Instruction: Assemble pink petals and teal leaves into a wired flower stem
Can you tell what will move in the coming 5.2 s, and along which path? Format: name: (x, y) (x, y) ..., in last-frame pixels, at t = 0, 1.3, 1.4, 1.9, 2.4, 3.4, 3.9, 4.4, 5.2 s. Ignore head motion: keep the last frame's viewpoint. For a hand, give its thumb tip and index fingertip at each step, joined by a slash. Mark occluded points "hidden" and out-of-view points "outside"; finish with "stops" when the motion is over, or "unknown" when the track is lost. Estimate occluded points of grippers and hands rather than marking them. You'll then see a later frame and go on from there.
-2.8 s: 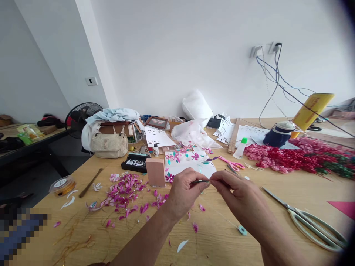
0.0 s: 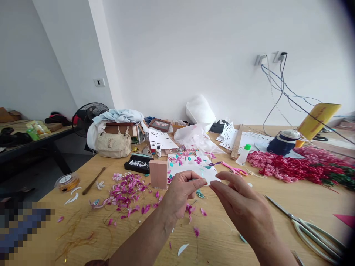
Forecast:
left hand: (209, 179)/(202, 184) (210, 180)/(202, 186) (210, 180)/(203, 187) (207, 184)/(210, 191) (210, 182)/(203, 187) (206, 178)/(200, 184) (211, 184)/(207, 191) (206, 178)/(200, 184) (206, 179)/(203, 186)
right hand: (221, 188)/(211, 187) (220, 190)/(207, 185) (221, 191)/(207, 186) (213, 180)/(215, 189) (221, 186)/(212, 187) (217, 193)/(217, 180) (216, 185)/(216, 192) (218, 190)/(217, 177) (216, 187)/(217, 174)

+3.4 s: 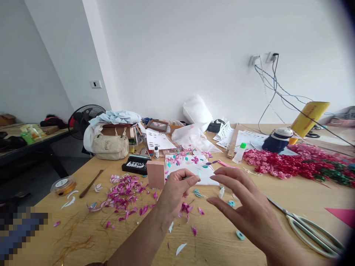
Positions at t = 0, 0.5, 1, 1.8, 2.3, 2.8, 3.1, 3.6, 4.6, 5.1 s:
thin wire with teal thread-wrapped leaf: (197, 180) (203, 183) (197, 179) (197, 179) (206, 185) (198, 179) (205, 184) stops
left hand: (201, 177)/(196, 183) (206, 183)/(202, 189) (200, 176)/(195, 183) (201, 178)/(198, 185) (207, 181)/(200, 187) (202, 178)/(198, 185) (204, 180)/(198, 186) (203, 183)/(205, 190) (203, 185)/(207, 191) (205, 180)/(198, 186)
right hand: (211, 192)/(211, 179) (211, 183)/(211, 190) (213, 188)/(211, 176) (211, 185)/(212, 173) (215, 186)/(209, 189) (215, 185)/(216, 173) (215, 184)/(208, 184) (214, 178)/(214, 184) (214, 178)/(216, 189) (214, 186)/(208, 185)

